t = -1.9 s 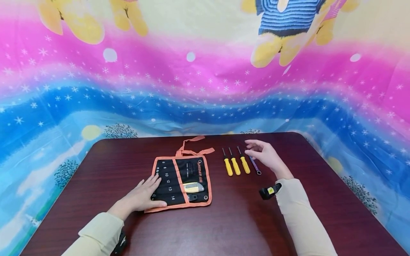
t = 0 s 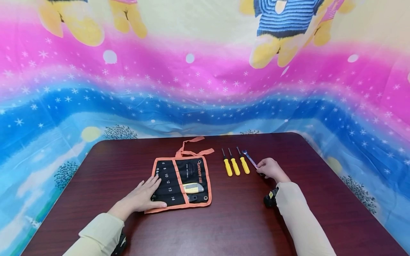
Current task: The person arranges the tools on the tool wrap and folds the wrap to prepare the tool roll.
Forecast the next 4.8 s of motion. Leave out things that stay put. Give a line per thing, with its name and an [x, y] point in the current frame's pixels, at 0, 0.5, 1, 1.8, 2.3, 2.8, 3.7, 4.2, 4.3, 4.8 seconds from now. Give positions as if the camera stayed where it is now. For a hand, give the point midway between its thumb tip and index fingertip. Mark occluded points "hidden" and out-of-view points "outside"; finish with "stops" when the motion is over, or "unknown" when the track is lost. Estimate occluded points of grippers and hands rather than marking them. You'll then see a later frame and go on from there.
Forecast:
silver combination wrench: [252, 161] [252, 162] [252, 156] [236, 148] [220, 154] [211, 164] [198, 177] [197, 178] stops
right hand: [259, 170] [259, 171] [259, 164] [246, 156] [233, 162] [224, 168] [212, 176] [210, 178] stops

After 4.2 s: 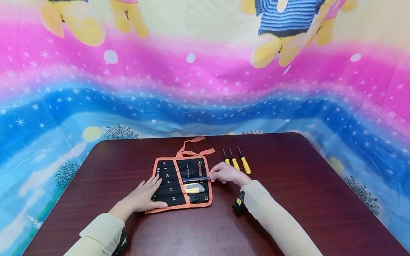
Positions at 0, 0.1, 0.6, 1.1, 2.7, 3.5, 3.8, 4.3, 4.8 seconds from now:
silver combination wrench: [198, 178] [198, 179] [196, 179] [192, 179] [186, 179] stops
right hand: [211, 178] [210, 178] [208, 178] [204, 177] [190, 178] [195, 172] [200, 166] [213, 155] [232, 147]

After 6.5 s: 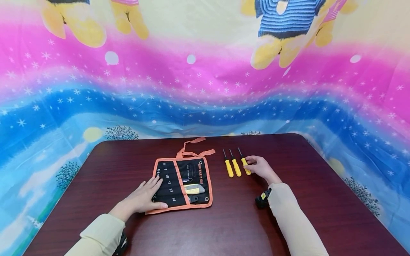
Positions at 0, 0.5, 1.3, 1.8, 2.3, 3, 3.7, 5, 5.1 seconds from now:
yellow-handled screwdriver: [244, 162] [245, 163] [245, 158] [235, 153] [223, 154] [206, 165] [200, 176] [188, 174] [189, 174]
right hand: [247, 163] [248, 165] [250, 162] [242, 159] [231, 160] [216, 169] [211, 176] [197, 172] [197, 172]

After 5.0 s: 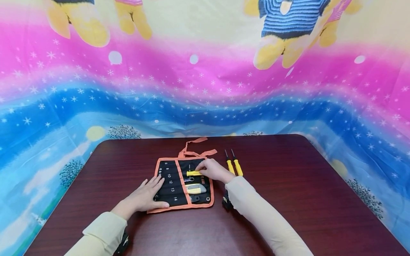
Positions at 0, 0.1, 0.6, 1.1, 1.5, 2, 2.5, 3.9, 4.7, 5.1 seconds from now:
right hand: [199, 172] [199, 172] [198, 176] [196, 173] [194, 171] [193, 172] [194, 170] [232, 153] [239, 163] [240, 166]

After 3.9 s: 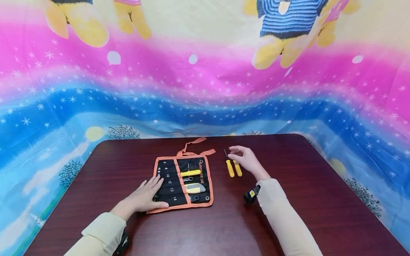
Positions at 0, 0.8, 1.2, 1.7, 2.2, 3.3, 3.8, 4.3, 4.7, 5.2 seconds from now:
yellow-handled screwdriver: [237, 166] [237, 166] [236, 163] [236, 163] [237, 161] [228, 146] [218, 146] [209, 150] [203, 157] [200, 164]
right hand: [231, 153] [239, 163] [239, 166] [241, 167] [242, 166] [235, 151] [226, 151] [217, 155] [212, 160] [209, 166]

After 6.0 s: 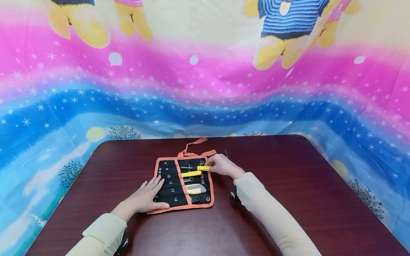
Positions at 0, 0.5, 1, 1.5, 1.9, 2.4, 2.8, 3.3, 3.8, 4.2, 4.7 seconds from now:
yellow-handled screwdriver: [199, 168] [197, 168] [192, 166] [188, 167] stops
right hand: [208, 169] [207, 167] [201, 165] [196, 167] [196, 167] [195, 167] [192, 167] [192, 166] [193, 166] [195, 159] [204, 151]

